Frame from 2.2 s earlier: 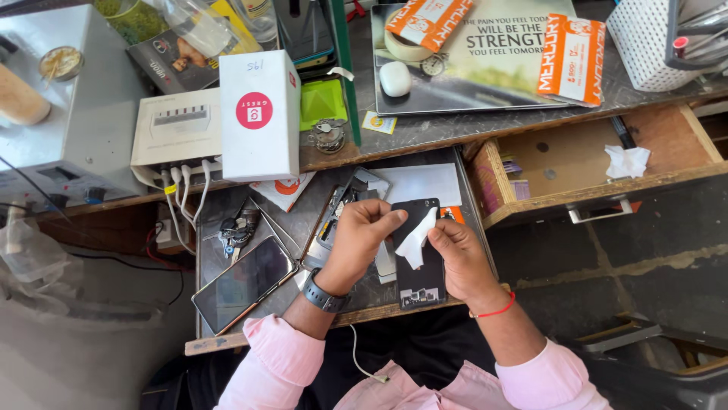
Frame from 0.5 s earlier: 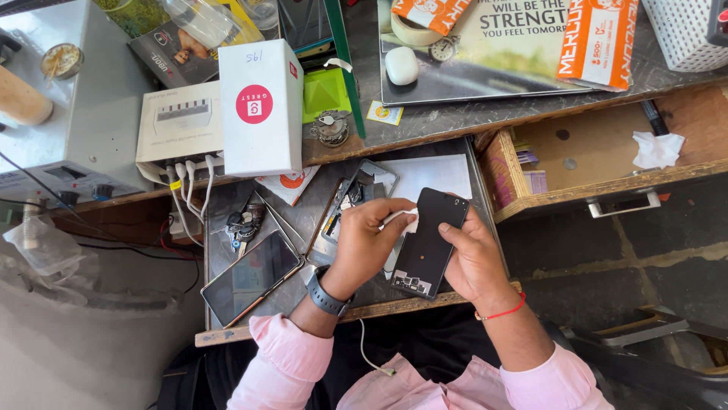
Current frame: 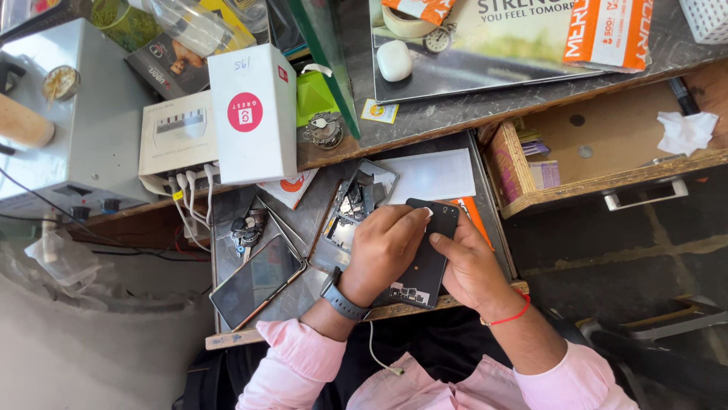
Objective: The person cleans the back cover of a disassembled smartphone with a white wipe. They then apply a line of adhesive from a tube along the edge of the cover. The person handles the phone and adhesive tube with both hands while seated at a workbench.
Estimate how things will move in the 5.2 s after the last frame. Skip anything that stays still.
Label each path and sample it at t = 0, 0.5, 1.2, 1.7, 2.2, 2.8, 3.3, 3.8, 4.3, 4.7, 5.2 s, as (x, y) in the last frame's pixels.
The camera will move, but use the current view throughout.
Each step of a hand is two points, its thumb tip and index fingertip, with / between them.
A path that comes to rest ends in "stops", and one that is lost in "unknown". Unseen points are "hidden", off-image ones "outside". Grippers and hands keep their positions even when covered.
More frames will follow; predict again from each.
white cleaning wipe: (427, 215) (429, 208) (428, 207) (421, 224) (410, 223) (414, 229) (417, 233) (413, 230) (414, 229) (410, 230) (395, 221)
left hand: (425, 222)/(427, 211) (422, 232)/(432, 205) (420, 230)/(432, 204) (428, 216)/(425, 205) (426, 209)/(419, 206) (425, 216)/(422, 208) (419, 221)/(423, 206) (421, 215)/(418, 205) (422, 214)/(417, 206) (421, 213)/(416, 207) (407, 209)/(400, 205)

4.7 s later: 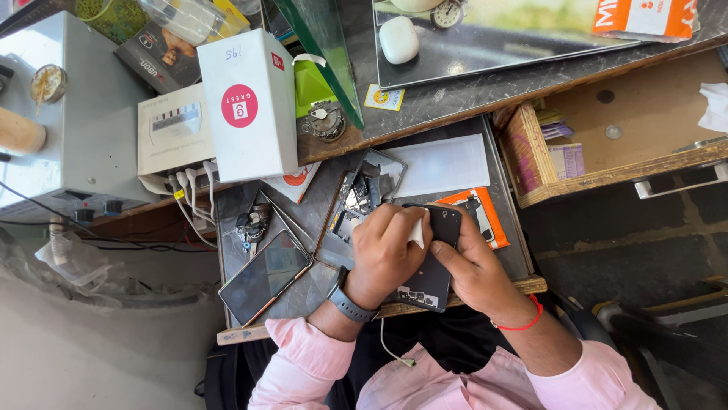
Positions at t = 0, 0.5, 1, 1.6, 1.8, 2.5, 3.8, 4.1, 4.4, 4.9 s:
black phone back cover: (429, 259) (430, 257) (429, 257) (429, 256) (431, 258) (429, 265) (434, 274) (440, 265) (446, 258) (457, 244)
white cleaning wipe: (416, 232) (400, 223) (428, 231) (382, 214) (420, 211) (663, 148) hidden hidden hidden hidden
wooden drawer with metal handle: (630, 137) (630, 137) (630, 137) (630, 137) (630, 137) (686, 132) (653, 78) stops
left hand: (428, 214)/(422, 209) (413, 209)/(405, 207) (430, 218)/(435, 209) (390, 199)/(386, 195) (432, 203)/(430, 191) (583, 205)/(613, 160) (635, 82)/(684, 46) unknown
right hand: (434, 246)/(429, 213) (439, 242)/(432, 211) (436, 242)/(429, 214) (437, 242)/(429, 213) (435, 244)/(429, 209) (441, 239)/(431, 220) (447, 229)/(438, 195) (460, 221)/(436, 198) (468, 225)/(447, 197) (454, 226)/(445, 196)

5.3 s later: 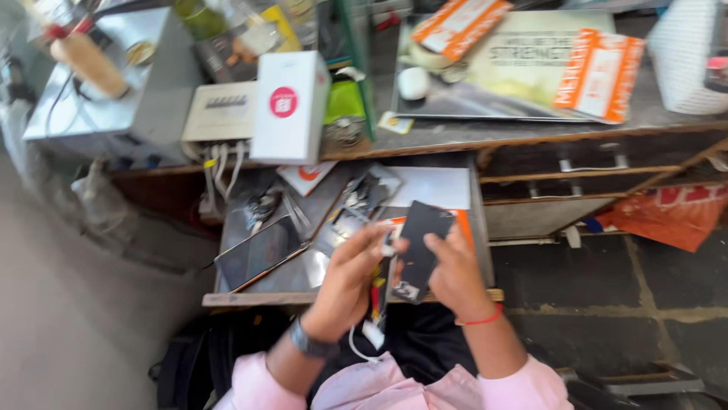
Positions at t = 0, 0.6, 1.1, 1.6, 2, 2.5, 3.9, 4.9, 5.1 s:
black phone back cover: (422, 251) (366, 262) (346, 249) (354, 244) stops
black and white adhesive tube: (377, 298) hidden hidden (315, 399) (336, 404) (328, 400) (218, 360) (254, 383) (206, 335)
left hand: (382, 251)/(398, 234) outside outside (298, 367)/(310, 354) (313, 367)/(324, 362) (296, 381)/(329, 361) (189, 367)/(189, 347) (196, 347)/(231, 353) (141, 344)/(180, 336)
right hand: (433, 238)/(431, 212) (372, 247)/(370, 217) (351, 237)/(349, 209) (361, 232)/(359, 203) stops

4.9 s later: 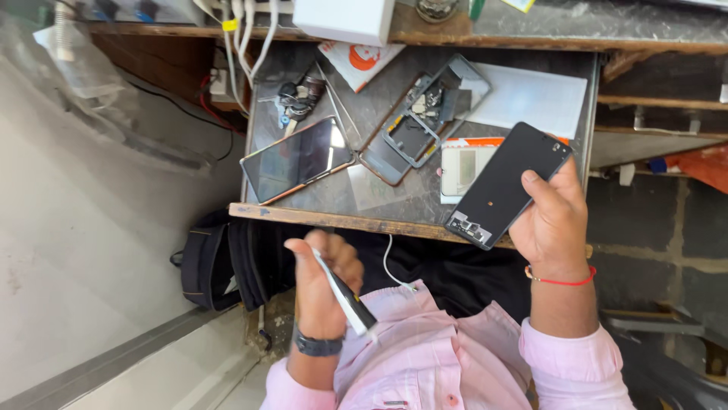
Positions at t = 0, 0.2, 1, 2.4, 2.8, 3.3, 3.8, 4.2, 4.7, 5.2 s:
black phone back cover: (508, 186) (503, 185) (501, 185) (504, 192) (498, 194) (500, 193) (486, 202) (478, 208) stops
black and white adhesive tube: (345, 295) (307, 233) (276, 241) outside (505, 65) (427, 128) (355, 185) (364, 192) (386, 189) (458, 204)
left hand: (289, 240)/(321, 256) (242, 224)/(274, 224) (259, 256)/(256, 248) outside (497, 77)/(498, 67) (504, 17)/outside (288, 161)/(337, 144) (310, 171)/(358, 162) (349, 178)/(382, 159) (457, 218)/(454, 178)
right hand: (526, 173)/(533, 136) (521, 175)/(526, 136) (517, 174)/(522, 136) (521, 179)/(527, 137) (516, 178)/(522, 142) (519, 176)/(520, 142) (508, 184)/(502, 148) (501, 191)/(498, 157) (501, 191)/(499, 156) (498, 196)/(501, 161)

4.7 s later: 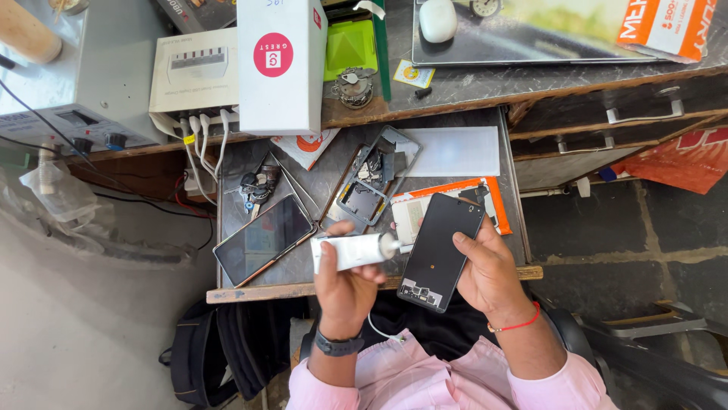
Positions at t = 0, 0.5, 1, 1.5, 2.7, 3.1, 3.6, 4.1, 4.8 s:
black and white adhesive tube: (355, 251) (417, 255) (424, 253) (428, 251) (419, 250) (420, 249) (420, 249) (414, 246) (412, 248)
left hand: (319, 248)/(348, 224) (417, 269)/(410, 233) (425, 267)/(417, 232) (428, 266)/(419, 232) (418, 261)/(410, 230) (417, 260)/(409, 230) (416, 258)/(407, 228) (413, 256)/(404, 228) (411, 257)/(401, 228)

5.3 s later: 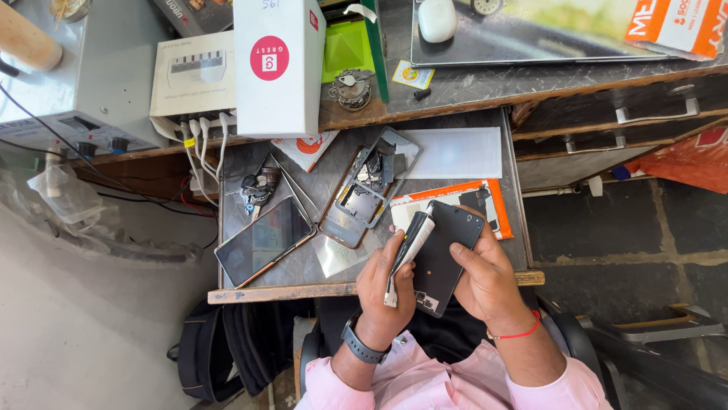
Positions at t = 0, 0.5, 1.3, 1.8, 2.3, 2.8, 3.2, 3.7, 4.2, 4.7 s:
black and white adhesive tube: (409, 251) (407, 251) (403, 254) (401, 257) (403, 255) (402, 260) (401, 261) (399, 264) (397, 268) (395, 271)
left hand: (408, 259)/(399, 231) (406, 259)/(397, 231) (401, 261)/(393, 234) (400, 264)/(392, 237) (400, 261)/(394, 234) (400, 266)/(393, 239) (399, 266)/(392, 239) (397, 270)/(391, 243) (395, 274)/(388, 247) (391, 277)/(386, 251)

